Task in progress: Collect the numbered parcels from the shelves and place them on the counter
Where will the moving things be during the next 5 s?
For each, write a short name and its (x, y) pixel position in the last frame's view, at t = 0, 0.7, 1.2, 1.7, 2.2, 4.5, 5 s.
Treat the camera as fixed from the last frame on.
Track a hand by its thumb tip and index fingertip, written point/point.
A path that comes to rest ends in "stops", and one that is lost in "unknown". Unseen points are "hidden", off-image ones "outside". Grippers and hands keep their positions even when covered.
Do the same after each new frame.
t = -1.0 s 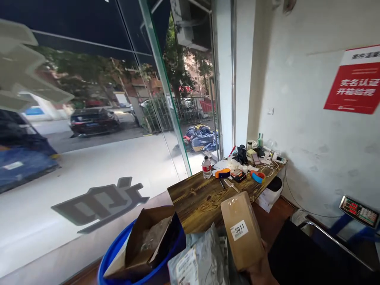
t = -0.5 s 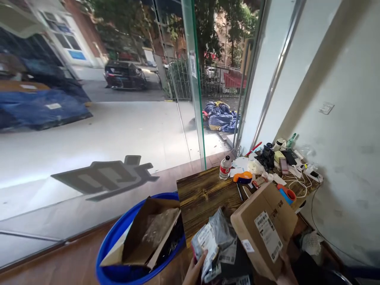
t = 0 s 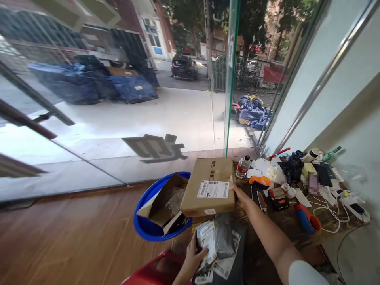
brown cardboard box (5011): (210, 187) (217, 173) stops
light grey mailer bag (5002): (215, 237) (219, 236) (218, 238) (223, 241) (225, 235) (220, 183) hidden
dark grey mailer bag (5001): (224, 263) (224, 263) (224, 263) (224, 263) (224, 263) (231, 213) (220, 190)
left hand: (206, 247)/(195, 232) (206, 246)/(195, 242) (212, 246)/(207, 240) unknown
right hand: (229, 187)/(227, 189) (239, 209)/(240, 208) (228, 243)/(227, 231) (239, 238)/(236, 231) (242, 233)/(238, 225) (237, 194)/(236, 190) (224, 182)/(228, 174)

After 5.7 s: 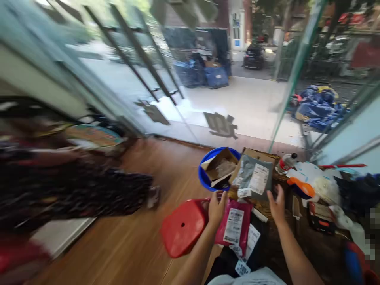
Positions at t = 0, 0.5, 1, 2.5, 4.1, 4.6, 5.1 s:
pink mailer bag (5003): (234, 225) (235, 225) (236, 227) (284, 211) (280, 202) stops
black mailer bag (5004): (252, 242) (252, 242) (252, 242) (248, 241) (255, 237) (259, 237) (288, 212)
left hand: (224, 191)/(223, 193) (227, 221)/(222, 218) unknown

